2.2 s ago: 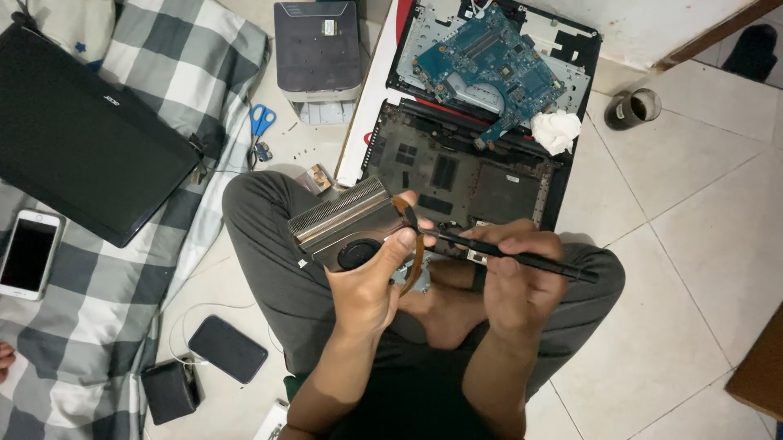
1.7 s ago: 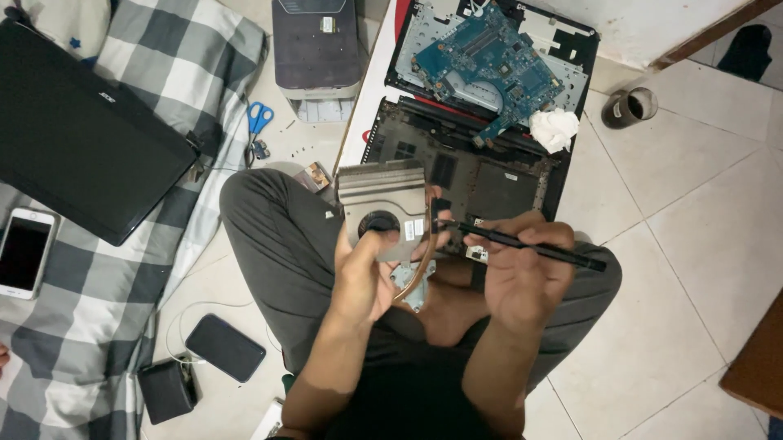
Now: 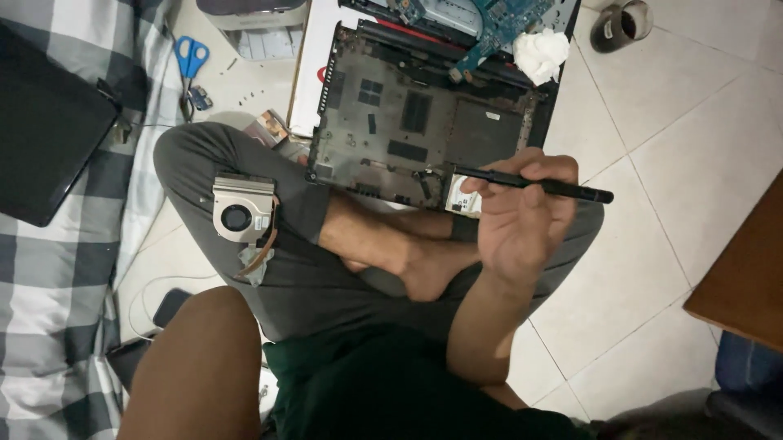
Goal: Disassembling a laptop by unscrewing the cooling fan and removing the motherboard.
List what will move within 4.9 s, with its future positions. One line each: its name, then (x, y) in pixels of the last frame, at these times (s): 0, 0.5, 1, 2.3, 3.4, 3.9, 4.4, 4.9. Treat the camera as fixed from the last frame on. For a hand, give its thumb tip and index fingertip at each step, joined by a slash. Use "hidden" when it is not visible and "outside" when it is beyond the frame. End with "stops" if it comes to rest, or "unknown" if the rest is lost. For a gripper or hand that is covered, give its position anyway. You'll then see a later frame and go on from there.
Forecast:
black precision screwdriver: (529, 183) (531, 181) (550, 196) (545, 210) (545, 215) (507, 232) (445, 215) (438, 203)
right hand: (535, 187)/(533, 175) (539, 186)/(536, 176) (564, 201)/(559, 189) (553, 209)/(552, 204) (531, 209)/(534, 212) (489, 233)/(501, 235) (473, 231)/(471, 190) (458, 204)/(447, 183)

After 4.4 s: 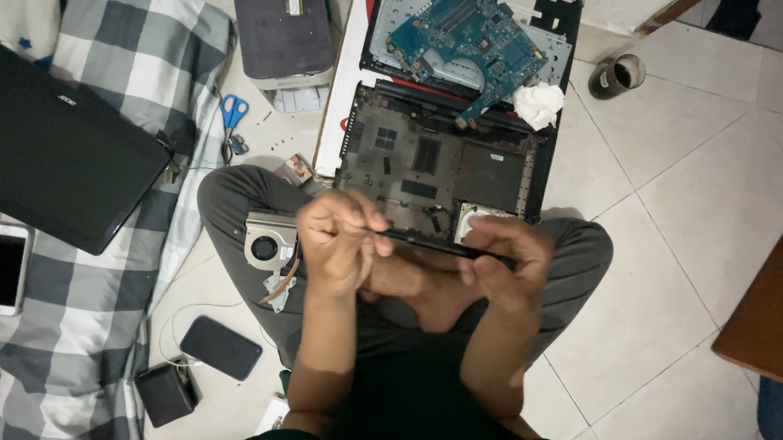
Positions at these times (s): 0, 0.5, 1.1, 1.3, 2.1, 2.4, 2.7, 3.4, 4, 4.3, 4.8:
laptop cooling fan with heatsink and copper pipe: (272, 246) (272, 246) (268, 246) (267, 246) (256, 186) (304, 207) (318, 204) (327, 198) (340, 207) (345, 206) (342, 200)
black precision screwdriver: (443, 246) (436, 234) (464, 223) (455, 215) (488, 229) (466, 232) (448, 231) (448, 223) (450, 229) (448, 220) (444, 217)
left hand: (364, 219)/(363, 225) (375, 214)/(383, 212) (307, 212)/(277, 187) (279, 247)/(228, 234) (260, 192)/(297, 130) (328, 220)/(335, 154) (345, 226)/(335, 155) (357, 217)/(344, 157) (357, 223)/(358, 169) (356, 219)/(358, 165) (355, 214)/(352, 160)
right hand: (468, 260)/(466, 223) (454, 236)/(444, 217) (476, 230)/(467, 215) (471, 222)/(458, 207) (508, 241)/(500, 230) (488, 246)/(489, 230) (462, 243)/(462, 226) (457, 232)/(457, 216) (450, 239)/(462, 230) (455, 230)/(460, 213) (458, 236)/(468, 216)

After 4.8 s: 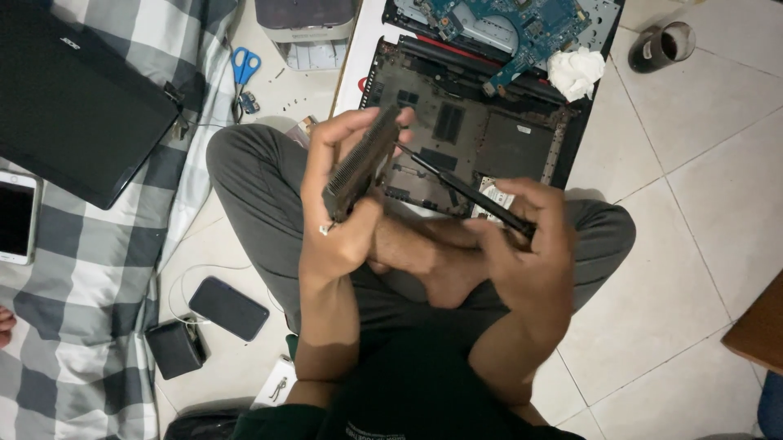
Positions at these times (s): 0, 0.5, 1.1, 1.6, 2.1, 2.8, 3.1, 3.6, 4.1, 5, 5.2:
laptop cooling fan with heatsink and copper pipe: (365, 165) (360, 153) (353, 156) (358, 153) (346, 146) (357, 147) (361, 146) (371, 142) (385, 145) (394, 128) (360, 124)
black precision screwdriver: (469, 192) (463, 186) (457, 185) (464, 187) (455, 186) (461, 183) (469, 185) (471, 176) (487, 182) (476, 165) (534, 192)
left hand: (375, 182)/(376, 120) (376, 171)/(373, 105) (370, 161)/(369, 114) (379, 148)/(371, 154) (367, 148)/(361, 152) (375, 147)/(368, 151) (385, 147)/(377, 152) (385, 139)/(381, 142) (403, 145)/(396, 148) (405, 135)/(405, 135) (382, 126)/(369, 121)
right hand: (482, 213)/(496, 192) (470, 211)/(495, 186) (473, 205)/(483, 199) (484, 197)/(482, 207) (470, 206)/(479, 198) (469, 193)/(477, 181) (485, 193)/(481, 195) (484, 181)/(490, 176) (494, 187)/(505, 184) (480, 168)/(483, 166) (507, 169)/(513, 161)

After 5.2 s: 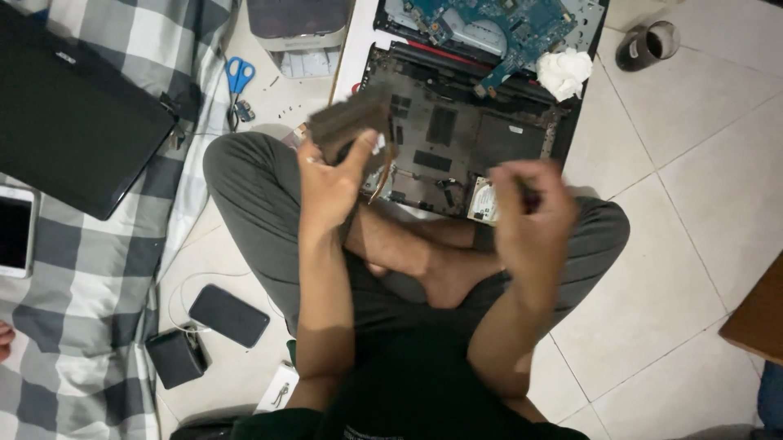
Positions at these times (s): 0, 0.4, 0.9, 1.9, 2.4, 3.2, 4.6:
laptop cooling fan with heatsink and copper pipe: (355, 132) (417, 135) (464, 134) (448, 177) (430, 217) (431, 224) (426, 229)
black precision screwdriver: (526, 193) (468, 134) (517, 101) (504, 132) (499, 176) (492, 187) (484, 188)
left hand: (376, 133)/(363, 129) (426, 127)/(410, 137) (299, 1)/outside outside (449, 101)/(454, 107) (444, 119)/(448, 119) (440, 132)/(443, 132)
right hand: (499, 172)/(505, 164) (474, 157)/(466, 141) (503, 148)/(498, 144) (495, 181)/(488, 167) (492, 224)/(488, 203) (493, 235)/(481, 210) (483, 233)/(470, 209)

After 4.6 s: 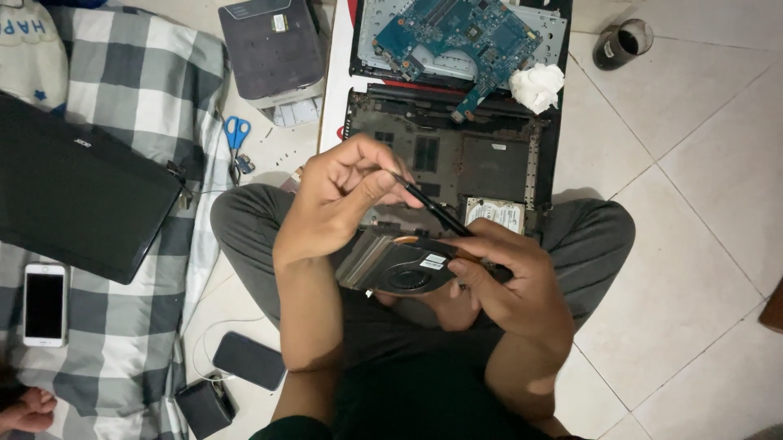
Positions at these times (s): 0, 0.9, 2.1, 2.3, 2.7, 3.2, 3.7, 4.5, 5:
laptop cooling fan with heatsink and copper pipe: (399, 266) (401, 269) (402, 272) (404, 273) (404, 276) (403, 278) (403, 278) (405, 286) (400, 288)
black precision screwdriver: (449, 221) (452, 227) (454, 229) (456, 230) (456, 233) (453, 235) (451, 235) (444, 245) (441, 246)
left hand: (393, 179)/(399, 176) (380, 174)/(387, 174) (395, 185)/(402, 181) (391, 181)/(397, 179) (382, 181)/(387, 181) (381, 185)/(387, 184) (381, 182)/(388, 180) (374, 198)/(385, 199) (377, 210)/(380, 204)
right hand: (454, 264)/(439, 243) (461, 260)/(444, 244) (458, 266)/(442, 245) (463, 264)/(446, 245) (461, 266)/(447, 246) (462, 269)/(446, 252) (461, 271)/(444, 252) (456, 278)/(438, 260) (452, 284)/(436, 265)

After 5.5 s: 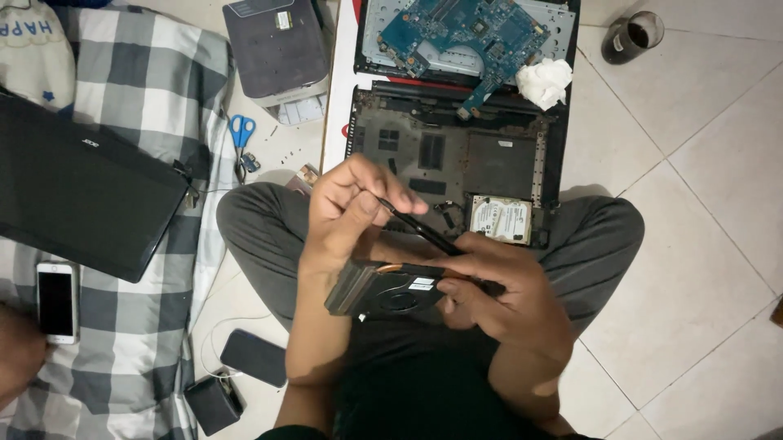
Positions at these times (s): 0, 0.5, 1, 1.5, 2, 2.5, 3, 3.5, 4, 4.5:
laptop cooling fan with heatsink and copper pipe: (388, 288) (385, 288) (384, 289) (383, 289) (383, 288) (385, 288) (391, 278) (409, 213) (337, 168) (371, 174)
black precision screwdriver: (440, 242) (438, 243) (438, 242) (436, 241) (438, 241) (438, 240) (450, 232) (473, 172) (512, 174) (536, 201)
left hand: (374, 196)/(380, 194) (374, 199)/(381, 196) (370, 201)/(380, 197) (368, 203)/(380, 199) (371, 204)/(385, 200) (376, 207)/(392, 200) (355, 195)/(366, 236) (417, 245)/(432, 232) (347, 189)/(323, 160) (373, 210)/(343, 169)
right hand: (441, 272)/(430, 257) (442, 275)/(432, 261) (446, 274)/(433, 260) (444, 276)/(431, 261) (445, 276)/(430, 263) (446, 275)/(432, 261) (456, 271)/(444, 252) (466, 221)/(457, 205) (511, 206)/(499, 184) (559, 223)/(554, 203)

